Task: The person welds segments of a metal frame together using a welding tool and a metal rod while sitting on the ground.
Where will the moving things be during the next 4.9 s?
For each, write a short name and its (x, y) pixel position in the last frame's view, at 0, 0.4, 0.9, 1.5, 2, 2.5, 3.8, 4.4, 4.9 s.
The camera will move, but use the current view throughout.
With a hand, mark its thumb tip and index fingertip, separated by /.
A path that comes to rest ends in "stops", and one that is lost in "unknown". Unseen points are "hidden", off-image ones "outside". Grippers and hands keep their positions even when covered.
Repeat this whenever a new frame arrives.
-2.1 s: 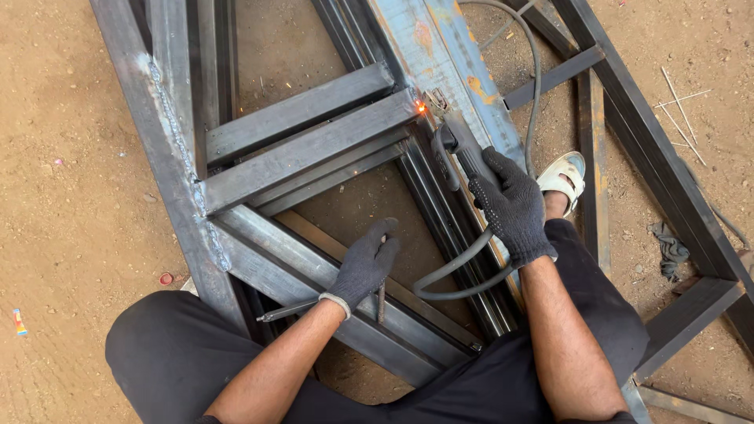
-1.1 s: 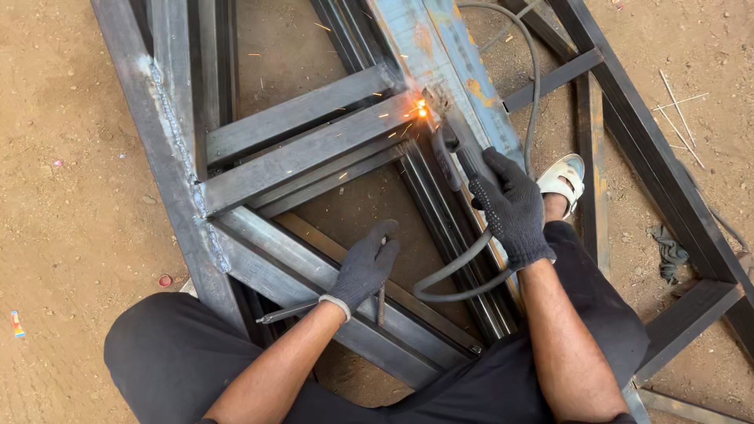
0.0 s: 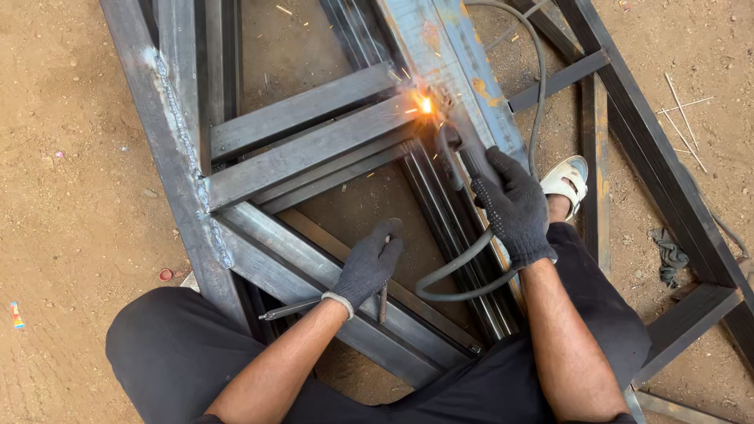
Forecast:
welding electrode holder with cable: (470, 147) (469, 145) (470, 146) (491, 152) (492, 157) (487, 158) (655, 126) (706, 116) (706, 116)
T-shaped metal chipping tool: (336, 296) (336, 294) (336, 292) (332, 268) (314, 222) (309, 216) (352, 272) (419, 98) (414, 88)
left hand: (400, 243)/(397, 222) (400, 241)/(398, 221) (402, 240)/(398, 218) (351, 196)/(350, 181) (271, 167)/(266, 155) (240, 158)/(240, 148) (376, 190)/(376, 186) (514, 81)/(508, 74) (506, 72)/(499, 64)
right hand: (477, 179)/(491, 153) (475, 181)/(489, 155) (474, 182)/(487, 157) (499, 185)/(511, 160) (498, 189)/(511, 165) (493, 190)/(507, 165) (650, 163)/(673, 148) (700, 157)/(706, 139) (700, 154)/(707, 140)

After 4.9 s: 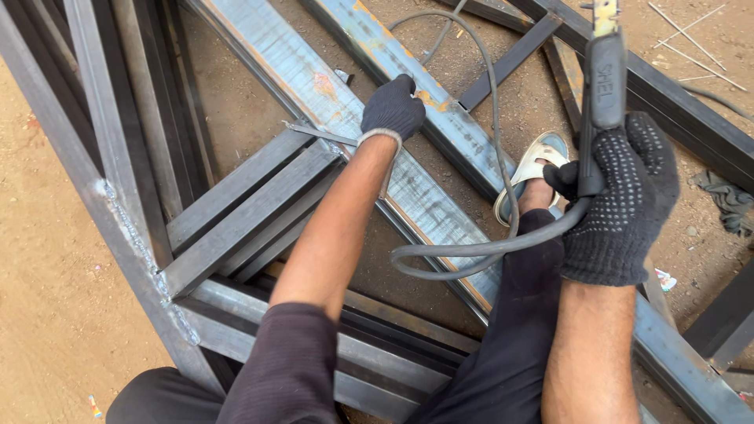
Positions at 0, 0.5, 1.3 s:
welding electrode holder with cable: (606, 90) (436, 136) (433, 147)
T-shaped metal chipping tool: (348, 141) (315, 167) (315, 167)
left hand: (415, 99)/(410, 91) (446, 218)/(454, 206) (429, 176)/(409, 168)
right hand: (609, 140)/(627, 113) (456, 185)/(464, 149) (558, 348)/(572, 327)

